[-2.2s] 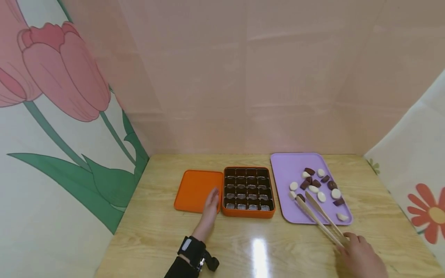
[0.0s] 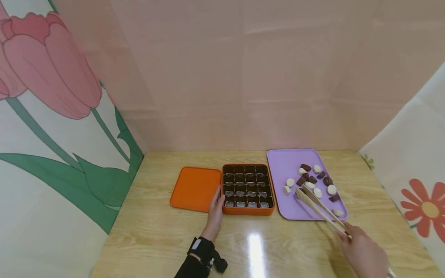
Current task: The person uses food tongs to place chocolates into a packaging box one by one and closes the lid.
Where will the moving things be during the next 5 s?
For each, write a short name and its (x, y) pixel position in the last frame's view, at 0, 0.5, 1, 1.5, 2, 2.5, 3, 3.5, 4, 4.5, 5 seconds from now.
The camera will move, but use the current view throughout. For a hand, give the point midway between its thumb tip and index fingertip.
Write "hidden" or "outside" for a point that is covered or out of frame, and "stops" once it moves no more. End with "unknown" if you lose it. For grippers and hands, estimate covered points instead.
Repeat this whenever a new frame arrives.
cream food tongs: (331, 219) (310, 201) (273, 188) (255, 184) (254, 184) (261, 188) (300, 196) (332, 208) (330, 202) (328, 196) (330, 198)
dark chocolate piece: (302, 191) (278, 174) (244, 168) (227, 169) stops
right hand: (352, 227) (326, 207) (292, 192) (272, 187) (271, 187) (280, 191) (316, 201) (348, 213) (346, 207) (343, 201) (345, 203)

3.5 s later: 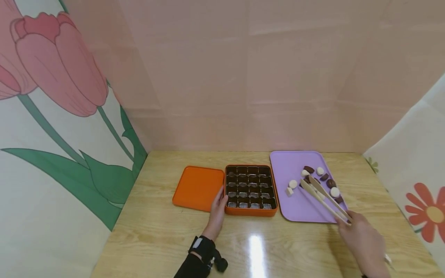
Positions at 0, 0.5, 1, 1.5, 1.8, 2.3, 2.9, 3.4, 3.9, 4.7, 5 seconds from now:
cream food tongs: (335, 210) (333, 204) (331, 198) (333, 200) (331, 198) (308, 188) (271, 183) (270, 183) (269, 183) (270, 182) (278, 181)
dark chocolate piece: (304, 183) (304, 180) (302, 177) (302, 177) (299, 173) (275, 164) (243, 169) stops
right hand: (352, 215) (349, 210) (346, 203) (348, 205) (345, 202) (323, 191) (289, 187) (286, 186) (285, 186) (286, 185) (294, 185)

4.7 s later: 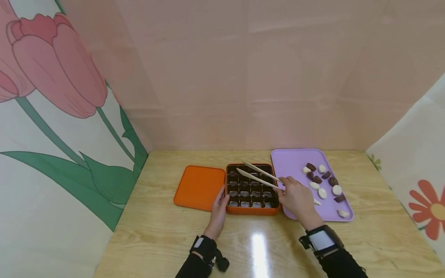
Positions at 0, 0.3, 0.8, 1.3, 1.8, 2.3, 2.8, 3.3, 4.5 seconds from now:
cream food tongs: (272, 181) (279, 180) (326, 186) (341, 197) (342, 198) (342, 196) (344, 198) (340, 197) (326, 190)
dark chocolate piece: (310, 175) (310, 175) (310, 175) (310, 175) (310, 175) (310, 175) (310, 175) (312, 173) (293, 166)
right hand: (288, 184) (296, 184) (340, 190) (357, 202) (359, 203) (358, 202) (359, 202) (356, 202) (341, 195)

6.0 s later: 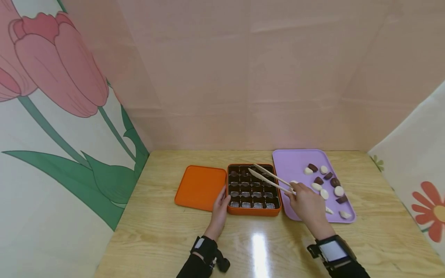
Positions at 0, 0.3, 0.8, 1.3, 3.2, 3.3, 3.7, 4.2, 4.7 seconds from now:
cream food tongs: (284, 186) (284, 186) (294, 190) (329, 200) hidden hidden (347, 197) (348, 194) (349, 194)
dark chocolate piece: (318, 181) (318, 181) (318, 181) (318, 181) (318, 181) (318, 180) (318, 176) (317, 172) (318, 171)
right hand: (299, 190) (299, 190) (309, 193) (345, 205) unknown

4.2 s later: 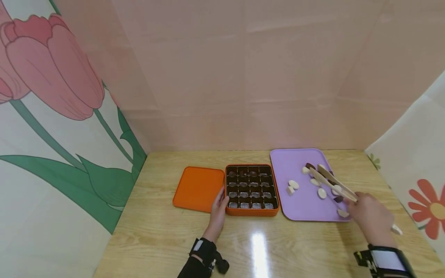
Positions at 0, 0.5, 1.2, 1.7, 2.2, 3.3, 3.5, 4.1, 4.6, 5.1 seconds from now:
cream food tongs: (346, 193) (346, 193) (312, 186) (293, 186) (292, 186) (319, 185) (331, 183) (341, 182) stops
dark chocolate piece: (315, 171) (315, 170) (280, 164) (264, 169) stops
right hand: (361, 202) (362, 202) (328, 188) (309, 189) (307, 189) (335, 188) (345, 186) (354, 189) stops

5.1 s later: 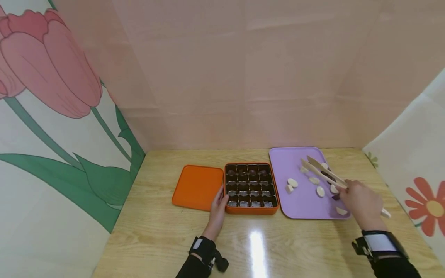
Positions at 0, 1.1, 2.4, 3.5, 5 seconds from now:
cream food tongs: (339, 183) (329, 188) (261, 190) (274, 195) (325, 215)
white chocolate piece: (304, 169) (298, 167) (232, 179) stops
right hand: (351, 187) (344, 191) (277, 191) (291, 196) (341, 218)

